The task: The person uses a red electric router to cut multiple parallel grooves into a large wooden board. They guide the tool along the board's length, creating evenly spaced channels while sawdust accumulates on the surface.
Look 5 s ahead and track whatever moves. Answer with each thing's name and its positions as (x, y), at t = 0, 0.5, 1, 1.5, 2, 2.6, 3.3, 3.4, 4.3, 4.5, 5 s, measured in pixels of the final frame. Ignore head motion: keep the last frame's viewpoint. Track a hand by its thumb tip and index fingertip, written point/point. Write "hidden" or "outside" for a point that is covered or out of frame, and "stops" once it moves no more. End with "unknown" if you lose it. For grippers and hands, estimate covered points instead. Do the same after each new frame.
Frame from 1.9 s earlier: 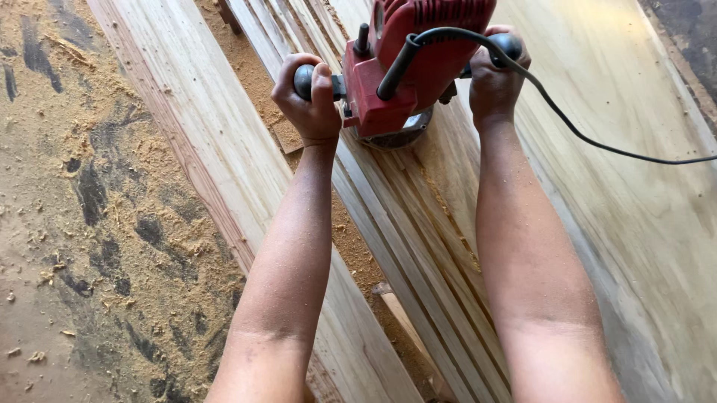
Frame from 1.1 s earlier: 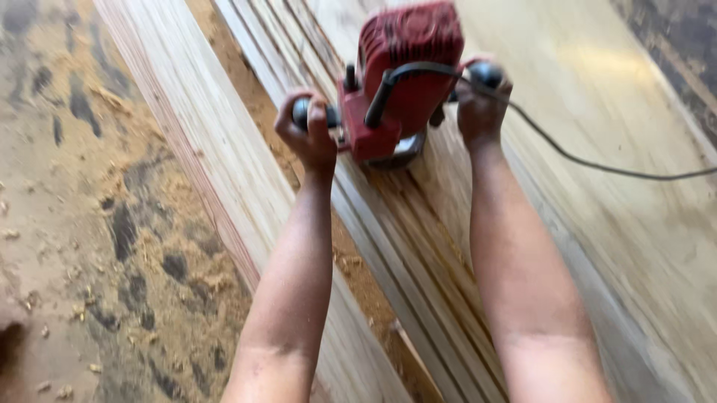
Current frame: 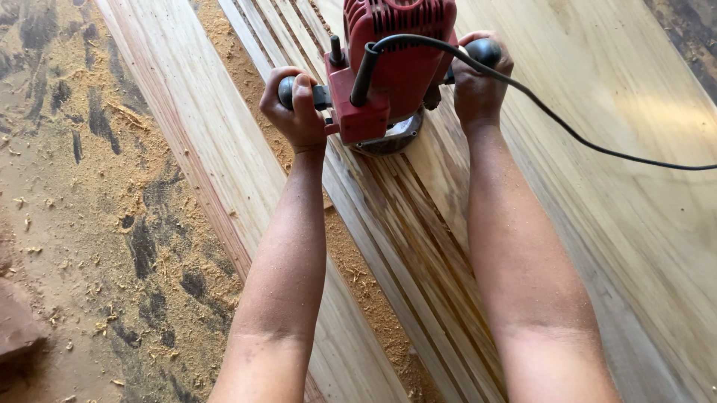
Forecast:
red electric router: (389, 67) (358, 22) outside outside outside outside outside outside outside outside outside
left hand: (301, 79)/(306, 76) (270, 24)/(277, 25) outside outside outside outside outside outside outside outside outside
right hand: (463, 49)/(461, 49) (435, 5)/outside outside outside outside outside outside outside outside outside outside

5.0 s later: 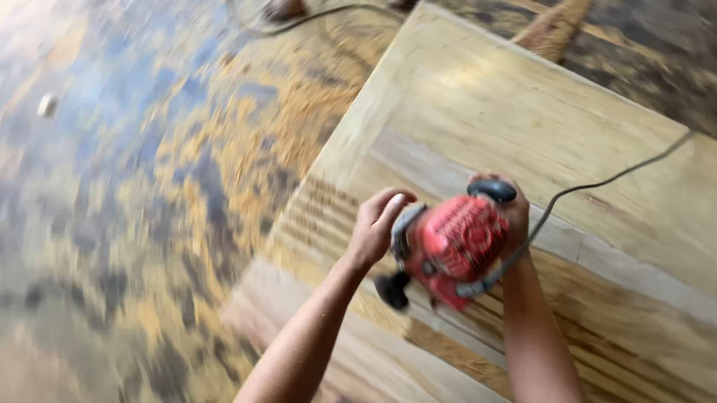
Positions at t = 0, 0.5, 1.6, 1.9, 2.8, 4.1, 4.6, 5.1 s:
red electric router: (450, 246) (444, 252) (418, 232) (398, 221) (372, 205) (313, 176) (301, 171) (297, 171)
left hand: (398, 203)/(409, 205) (518, 189)/(518, 193) (486, 184)/(476, 192) (464, 169)/(455, 177) (434, 156)/(426, 164) (372, 126)/(369, 138) (362, 122)/(357, 134) (355, 127)/(348, 135)
right hand: (480, 196)/(481, 180) (432, 336)/(431, 323) (376, 295)/(374, 282) (355, 283)/(353, 271) (328, 266)/(325, 255) (267, 235)/(270, 222) (255, 229)/(259, 218) (250, 230)/(257, 219)

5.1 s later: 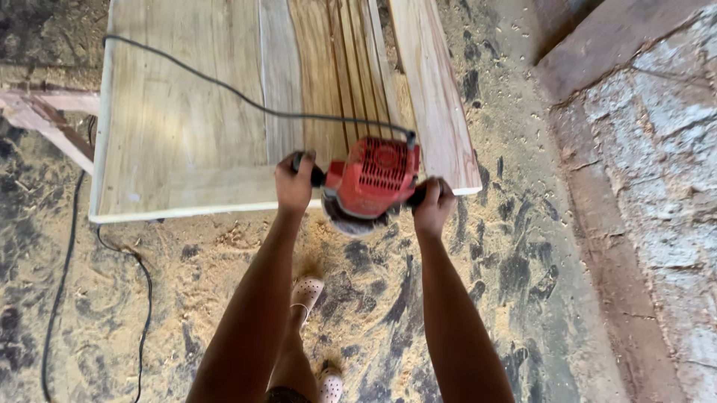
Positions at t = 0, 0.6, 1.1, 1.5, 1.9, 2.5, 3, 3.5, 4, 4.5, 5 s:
red electric router: (370, 185) (373, 230) (365, 250) (365, 245) (367, 241) (369, 217) (361, 188) (362, 177) (362, 172) (362, 164) (360, 153)
left hand: (310, 153)/(314, 166) (306, 197)/(312, 200) (299, 219)/(306, 220) (298, 215)/(306, 218) (298, 205)/(304, 208) (298, 186)/(303, 193) (295, 162)/(300, 175) (295, 152)/(299, 166) (295, 147)/(298, 163) (293, 138)/(296, 155) (293, 126)/(295, 139)
right hand: (435, 182)/(421, 193) (444, 231)/(430, 231) (437, 246)/(422, 246) (435, 243)/(419, 243) (436, 240)/(421, 239) (415, 222)/(430, 217) (428, 190)/(417, 200) (428, 177)/(417, 192) (427, 173)/(418, 188) (424, 165)/(416, 179) (417, 151)/(414, 167)

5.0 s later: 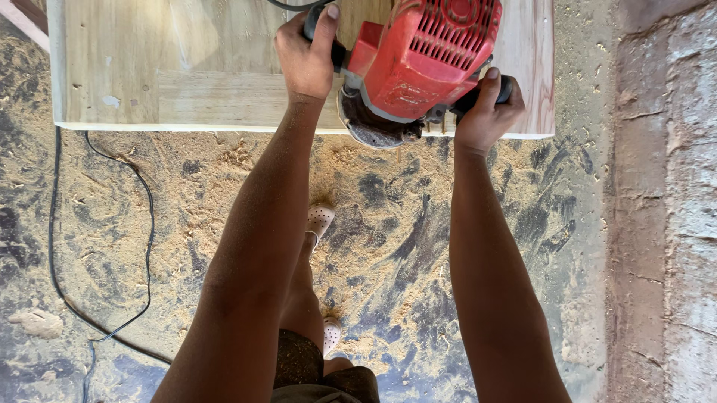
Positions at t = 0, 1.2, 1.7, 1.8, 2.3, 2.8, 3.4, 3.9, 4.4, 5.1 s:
red electric router: (417, 65) (413, 19) (412, 18) (413, 23) (413, 83) (414, 98) (416, 68) (412, 1) outside outside
left hand: (331, 9)/(328, 32) outside outside outside/(324, 3) (326, 22)/(330, 56) (325, 49)/(330, 77) (326, 11)/(329, 41) outside outside outside
right hand: (496, 71)/(482, 93) (505, 23)/(480, 52) (502, 21)/(476, 51) (502, 34)/(478, 62) (501, 88)/(476, 110) (500, 109)/(477, 127) (504, 76)/(481, 95) (500, 15)/(478, 42) outside/(478, 9) outside

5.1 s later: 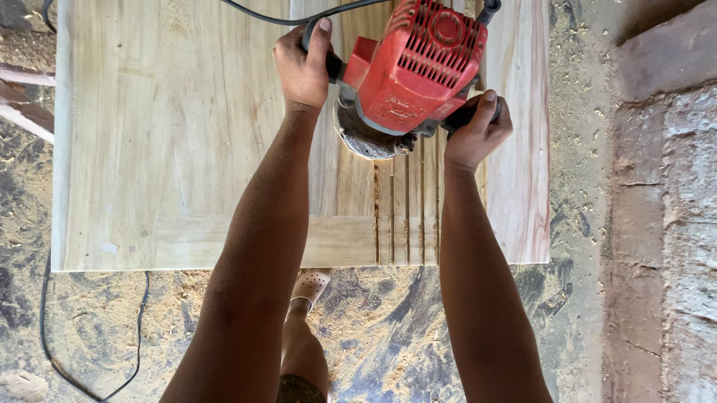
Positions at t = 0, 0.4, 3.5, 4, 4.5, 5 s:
red electric router: (409, 76) (411, 41) outside outside outside outside
left hand: (323, 20)/(325, 52) outside/(325, 17) unknown
right hand: (494, 93)/(471, 112) (495, 57)/(471, 79) outside outside outside outside

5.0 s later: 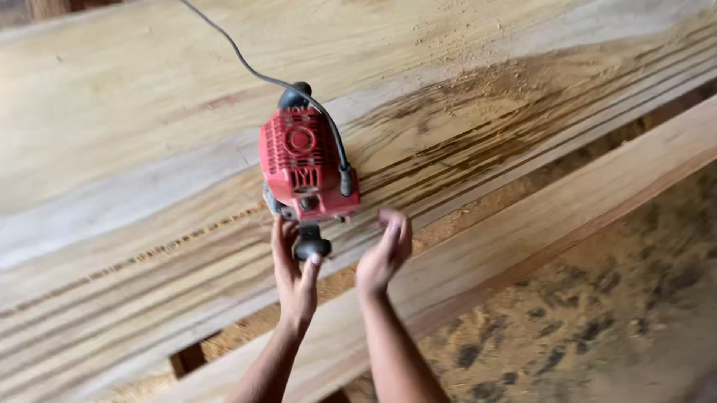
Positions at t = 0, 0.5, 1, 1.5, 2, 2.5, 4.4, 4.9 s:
red electric router: (305, 168) (298, 174) (301, 186) (348, 161) (375, 146) (403, 131) (505, 99) (518, 94)
left hand: (315, 252)/(279, 217) (315, 256)/(299, 243) (311, 270)/(301, 250) (362, 242)/(347, 225) (393, 224)/(375, 212) (424, 205)/(402, 197) (507, 153)/(487, 150) (519, 149)/(501, 143)
right hand: (384, 214)/(374, 211) (295, 114)/(283, 101) (291, 117)/(285, 107) (334, 97)/(333, 87) (364, 85)/(363, 79) (392, 72)/(393, 66) unknown

